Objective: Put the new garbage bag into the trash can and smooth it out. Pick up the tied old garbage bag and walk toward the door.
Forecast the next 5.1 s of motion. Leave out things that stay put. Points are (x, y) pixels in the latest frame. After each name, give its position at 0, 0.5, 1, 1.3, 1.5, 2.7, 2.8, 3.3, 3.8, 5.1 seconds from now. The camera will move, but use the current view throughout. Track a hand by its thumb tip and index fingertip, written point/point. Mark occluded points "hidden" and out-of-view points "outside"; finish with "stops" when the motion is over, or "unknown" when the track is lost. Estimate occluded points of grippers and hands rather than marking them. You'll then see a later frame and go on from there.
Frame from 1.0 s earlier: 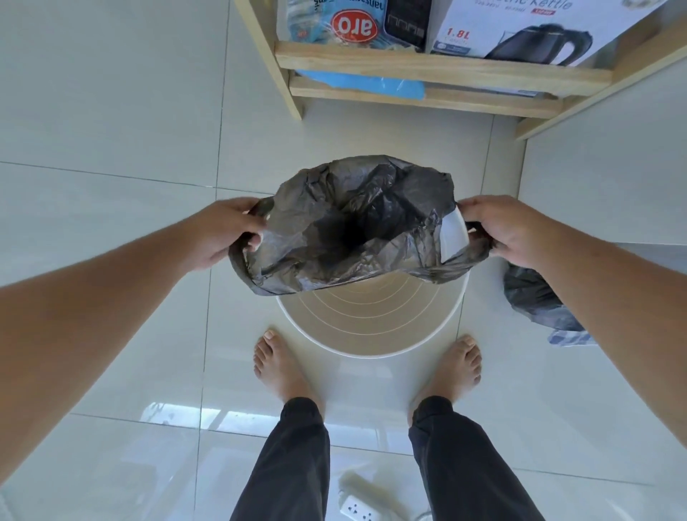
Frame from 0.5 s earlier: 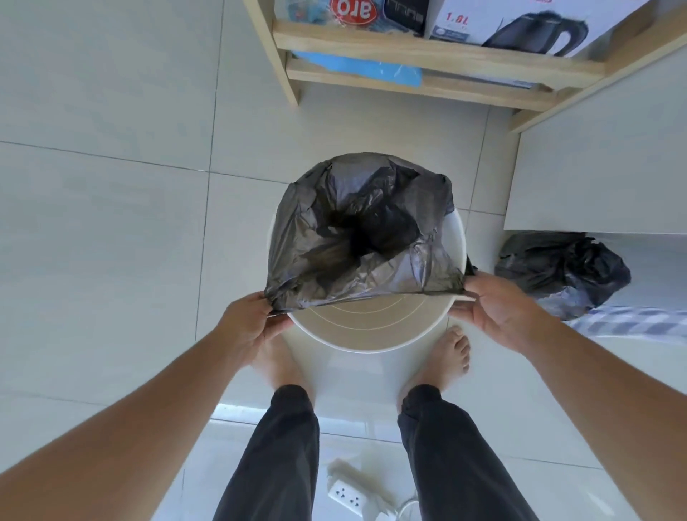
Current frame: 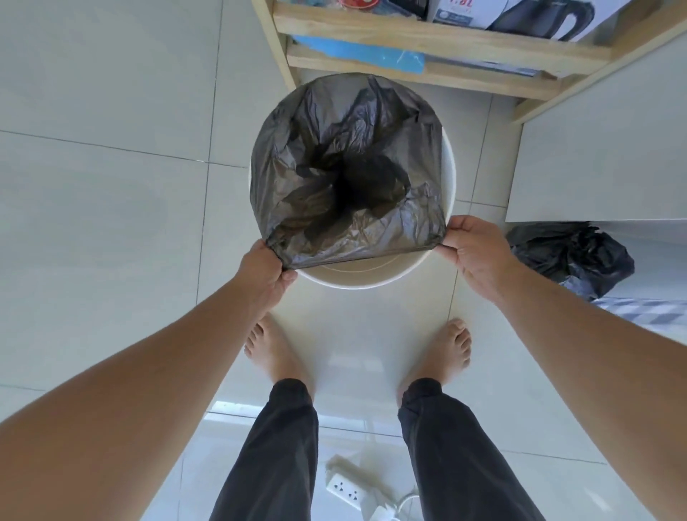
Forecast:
new black garbage bag liner: (348, 175) (358, 176) (361, 172) (360, 174) (360, 175) (361, 185) (359, 181) (363, 182) (370, 188) (502, 142)
round white trash can: (353, 185) (359, 182) (361, 173) (361, 175) (360, 176) (362, 185) (362, 185) (362, 185) (362, 185) (488, 141)
tied filled black garbage bag: (572, 258) (572, 258) (572, 258) (572, 258) (572, 258) (572, 258) (572, 258) (572, 258) (572, 258) (645, 285)
left hand: (278, 263)/(284, 243) (293, 254)/(296, 250) (277, 245)/(293, 236) unknown
right hand: (432, 240)/(432, 230) (443, 237)/(429, 239) (448, 237)/(442, 243) unknown

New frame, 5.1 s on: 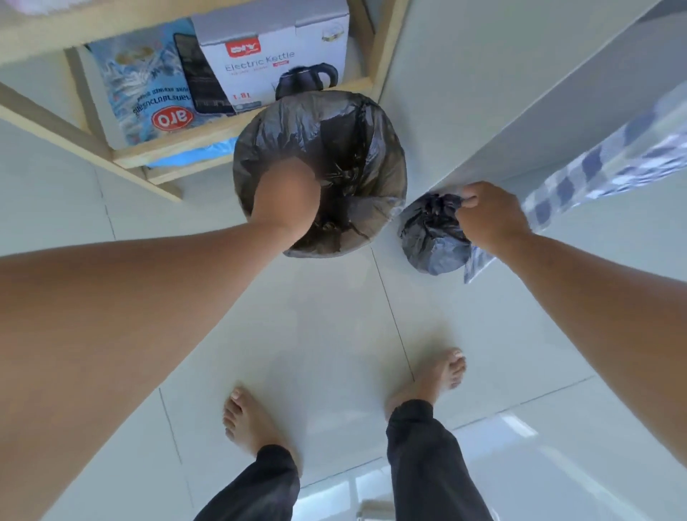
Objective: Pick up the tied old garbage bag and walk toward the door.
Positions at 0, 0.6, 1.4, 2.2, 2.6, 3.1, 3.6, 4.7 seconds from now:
new black garbage bag liner: (325, 172) (316, 153) (316, 153) hidden hidden hidden hidden hidden
round white trash can: (322, 174) (315, 155) (315, 155) hidden hidden hidden hidden hidden
tied filled black garbage bag: (436, 232) (438, 241) outside hidden hidden hidden hidden outside
left hand: (301, 178)/(309, 175) (435, 237)/(424, 235) outside unknown
right hand: (471, 210)/(462, 191) (462, 246)/(460, 245) outside unknown

